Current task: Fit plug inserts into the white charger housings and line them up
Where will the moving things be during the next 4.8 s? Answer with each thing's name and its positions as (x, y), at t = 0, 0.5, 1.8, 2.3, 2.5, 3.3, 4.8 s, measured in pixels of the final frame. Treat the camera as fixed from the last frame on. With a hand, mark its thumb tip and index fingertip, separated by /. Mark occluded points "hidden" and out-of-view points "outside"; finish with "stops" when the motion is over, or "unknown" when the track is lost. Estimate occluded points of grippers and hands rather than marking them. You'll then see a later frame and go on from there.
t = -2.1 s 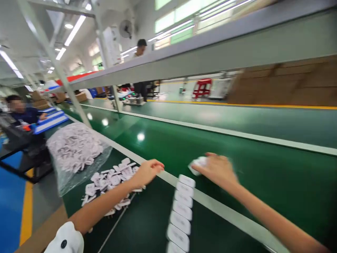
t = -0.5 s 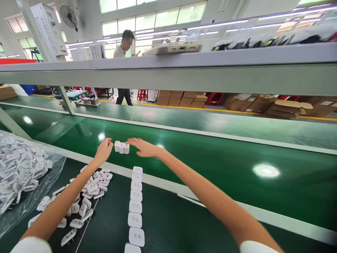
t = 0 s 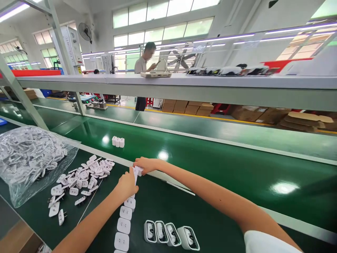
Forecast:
short row of white chargers: (137, 173) (142, 170) (125, 148) (113, 141) (107, 139) (70, 129) (70, 129)
row of six white chargers: (125, 218) (125, 218) hidden hidden hidden (126, 229) (128, 183)
left hand: (138, 186)/(134, 175) (141, 175)/(139, 167) (122, 148)/(123, 145) (110, 140)/(111, 137) (105, 137)/(106, 132) outside/(114, 230) (125, 187)/(122, 180)
right hand: (137, 174)/(135, 170) (144, 174)/(144, 169) (124, 149)/(125, 146) (111, 141)/(113, 138) (105, 139)/(107, 135) (138, 213)/(115, 203) (128, 189)/(129, 178)

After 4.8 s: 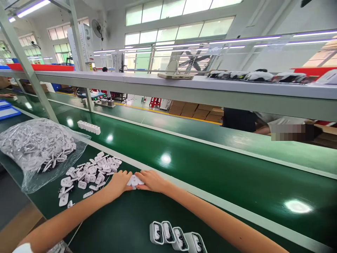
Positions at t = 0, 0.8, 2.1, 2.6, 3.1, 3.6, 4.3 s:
row of six white chargers: (134, 181) (117, 144) stops
white charger housing: (156, 233) (156, 233) hidden (134, 228) (183, 223) (178, 218) (174, 220)
white pronged plug insert: hidden hidden hidden (159, 232) (230, 234) (215, 230) (202, 230)
left hand: (132, 185)/(129, 178) (136, 141)/(137, 131) unknown
right hand: (136, 187)/(137, 176) (179, 142)/(179, 129) (60, 218)/(56, 221) (162, 224)/(154, 205) (229, 221)/(214, 223) (217, 221)/(204, 223) (208, 224)/(201, 214)

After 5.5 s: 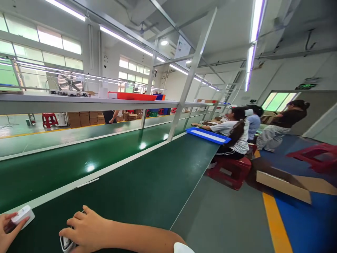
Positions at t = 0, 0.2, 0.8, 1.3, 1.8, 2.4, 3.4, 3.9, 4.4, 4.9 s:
white charger housing: (66, 243) (65, 244) hidden hidden outside (46, 220) (57, 213) (42, 223) outside (33, 220)
white pronged plug insert: hidden hidden hidden hidden outside (41, 202) hidden hidden hidden hidden

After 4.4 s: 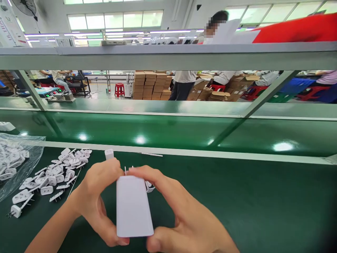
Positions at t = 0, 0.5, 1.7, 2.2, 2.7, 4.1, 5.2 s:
white charger housing: (134, 207) (119, 162) (110, 218) (136, 197) (125, 199) (110, 179) (109, 160)
white charger housing: (141, 187) (141, 187) (141, 187) hidden hidden hidden outside
left hand: (132, 246)/(125, 188) (101, 175)/(102, 164) (96, 172)/(102, 177) (164, 236)/(161, 178) (144, 222)/(141, 180) (102, 182)/(106, 183) outside
right hand: (146, 246)/(129, 172) (117, 166)/(122, 165) (107, 221)/(112, 220) (149, 170)/(135, 169) (143, 174)/(146, 180) (126, 194)/(121, 189) (49, 210)/(38, 211)

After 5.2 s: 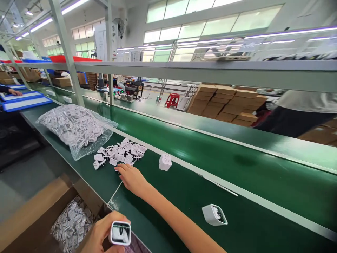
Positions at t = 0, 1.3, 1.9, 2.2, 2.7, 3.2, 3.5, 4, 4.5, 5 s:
white charger housing: (121, 234) (263, 216) (303, 194) (284, 186) (307, 186) (307, 186) (316, 188) outside (320, 199) (237, 171)
white pronged plug insert: hidden (274, 214) (292, 192) (284, 187) (285, 190) (280, 191) (271, 187) hidden hidden hidden
left hand: (122, 245)/(127, 225) (233, 221)/(228, 189) (266, 206)/(264, 175) (256, 202)/(249, 170) (268, 205)/(264, 177) (260, 201)/(260, 176) (253, 198)/(255, 182) (282, 240)/(278, 191) (248, 213)/(239, 199) (208, 182)/(212, 170)
right hand: (121, 176)/(115, 172) (275, 199)/(258, 203) (297, 183)/(282, 185) (286, 174)/(274, 180) (279, 181)/(279, 183) (281, 183)/(271, 189) (277, 182)/(268, 181) outside/(287, 188) (297, 195)/(251, 190) (228, 166)/(224, 167)

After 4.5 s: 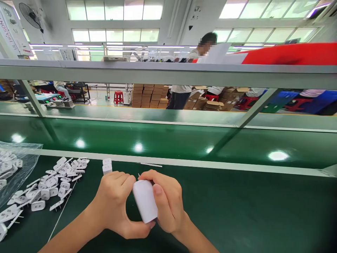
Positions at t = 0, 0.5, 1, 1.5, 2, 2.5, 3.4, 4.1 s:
white charger housing: (107, 162) (107, 162) (107, 162) (107, 162) (107, 162) (107, 162) (107, 161) (174, 147)
white charger housing: hidden (119, 174) hidden (122, 179) (121, 179) (116, 165) (94, 146) (94, 146)
left hand: (142, 208)/(135, 200) (129, 181)/(129, 167) (128, 221)/(126, 167) (134, 232)/(126, 173) (129, 204)/(136, 172) (122, 170)/(129, 155) (110, 166)/(110, 162) (109, 177)/(109, 171)
right hand: (154, 183)/(139, 186) (131, 164)/(133, 163) (147, 213)/(130, 162) (143, 207)/(130, 169) (131, 225)/(131, 170) (128, 159)/(129, 155) (106, 165)/(106, 161) (172, 145)/(175, 143)

